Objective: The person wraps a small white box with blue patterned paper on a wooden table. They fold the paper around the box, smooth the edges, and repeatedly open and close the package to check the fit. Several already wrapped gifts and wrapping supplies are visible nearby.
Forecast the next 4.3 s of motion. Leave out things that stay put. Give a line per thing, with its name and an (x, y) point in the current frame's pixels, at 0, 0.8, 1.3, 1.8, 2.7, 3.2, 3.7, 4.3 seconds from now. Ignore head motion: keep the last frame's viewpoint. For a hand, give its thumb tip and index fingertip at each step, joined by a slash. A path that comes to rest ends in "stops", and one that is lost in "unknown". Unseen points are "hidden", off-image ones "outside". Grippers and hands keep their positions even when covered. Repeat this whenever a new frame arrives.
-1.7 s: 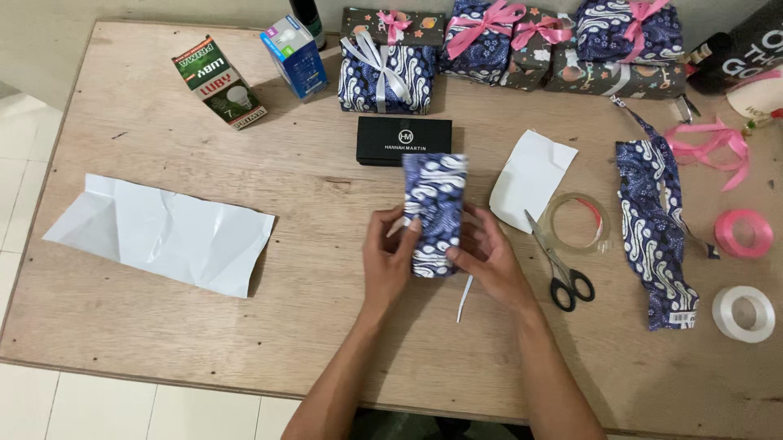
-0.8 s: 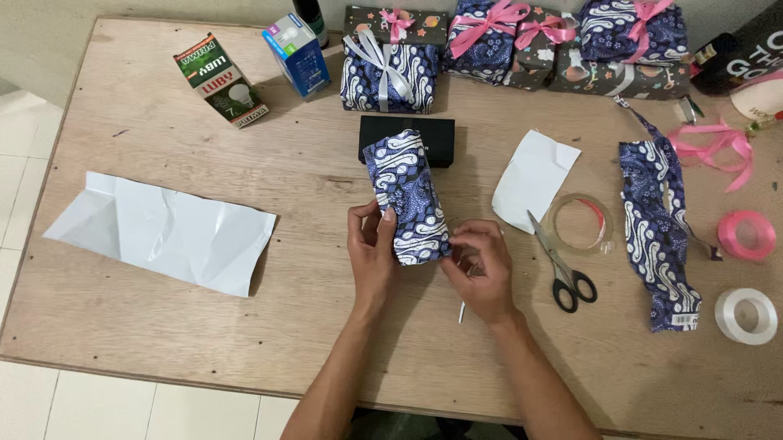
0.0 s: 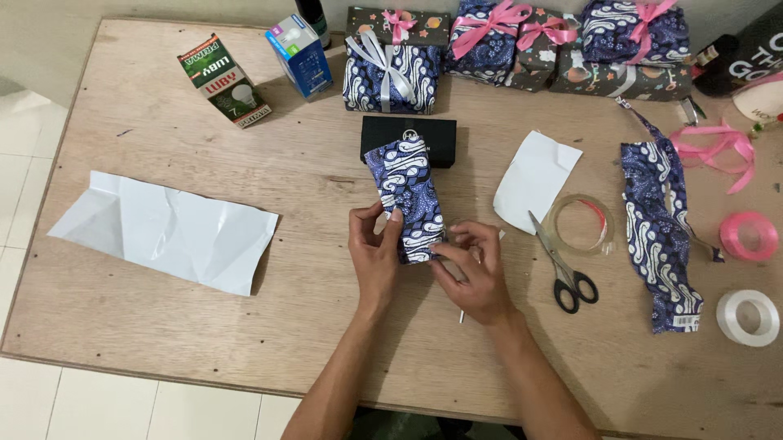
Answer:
box wrapped in blue patterned paper: (407, 202) (411, 203) (457, 223) (459, 223) (467, 229) stops
left hand: (396, 212)/(387, 207) (398, 215)/(389, 212) (436, 230)/(431, 223) (443, 237)/(433, 210) (448, 240)/(442, 223) (450, 242)/(444, 219) stops
right hand: (429, 264)/(436, 247) (444, 264)/(438, 259) (457, 235)/(466, 206) (458, 237)/(496, 188) (482, 226)/(481, 204) stops

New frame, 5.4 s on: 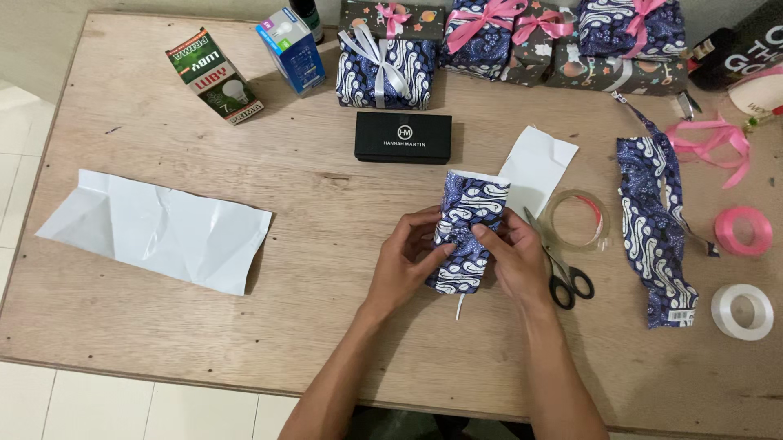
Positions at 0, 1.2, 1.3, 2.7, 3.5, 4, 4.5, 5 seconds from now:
box wrapped in blue patterned paper: (467, 232) (467, 233) (466, 233) (453, 245) (440, 257) (463, 239) (464, 236) (468, 231)
left hand: (451, 249)/(442, 217) (453, 251)/(440, 218) (454, 252)/(440, 217) (432, 228)/(412, 192) (427, 222)/(418, 194) (434, 227)/(424, 193) (460, 252)/(440, 201) (460, 256)/(444, 207)
right hand: (479, 229)/(478, 207) (476, 227)/(475, 208) (477, 226)/(476, 208) (459, 240)/(460, 221) (446, 253)/(446, 231) (471, 231)/(471, 212) (471, 227)/(473, 210) (476, 225)/(477, 209)

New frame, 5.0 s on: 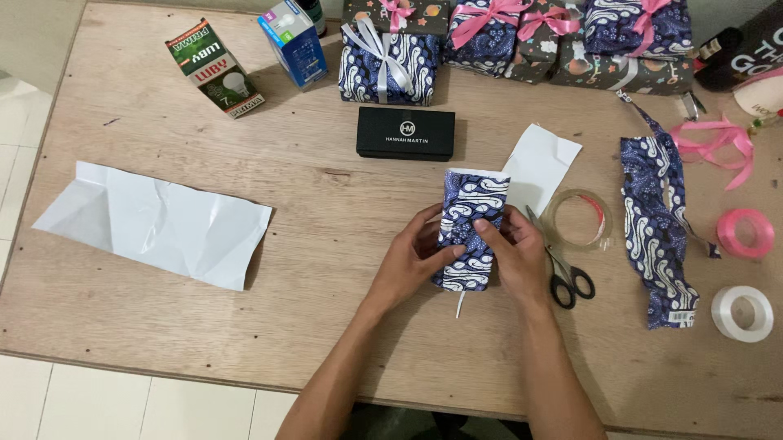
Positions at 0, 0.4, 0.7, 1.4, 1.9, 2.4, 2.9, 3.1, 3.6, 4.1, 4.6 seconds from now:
left hand: (462, 254)/(446, 205) (468, 269)/(451, 201) (469, 274)/(454, 200) (461, 248)/(443, 199) (446, 232)/(443, 204) (441, 229)/(445, 212) (442, 230)/(446, 220) (445, 232)/(445, 222) (449, 234)/(444, 217) (454, 239)/(446, 206) (459, 248)/(451, 217)
right hand: (479, 223)/(479, 208) (487, 218)/(488, 203) (493, 213)/(492, 200) (476, 222)/(477, 205) (473, 226)/(477, 207) (478, 229)/(476, 207) (485, 228)/(477, 214) (482, 228)/(477, 209) (469, 230)/(471, 212) (477, 223)/(479, 208) (494, 214)/(492, 195)

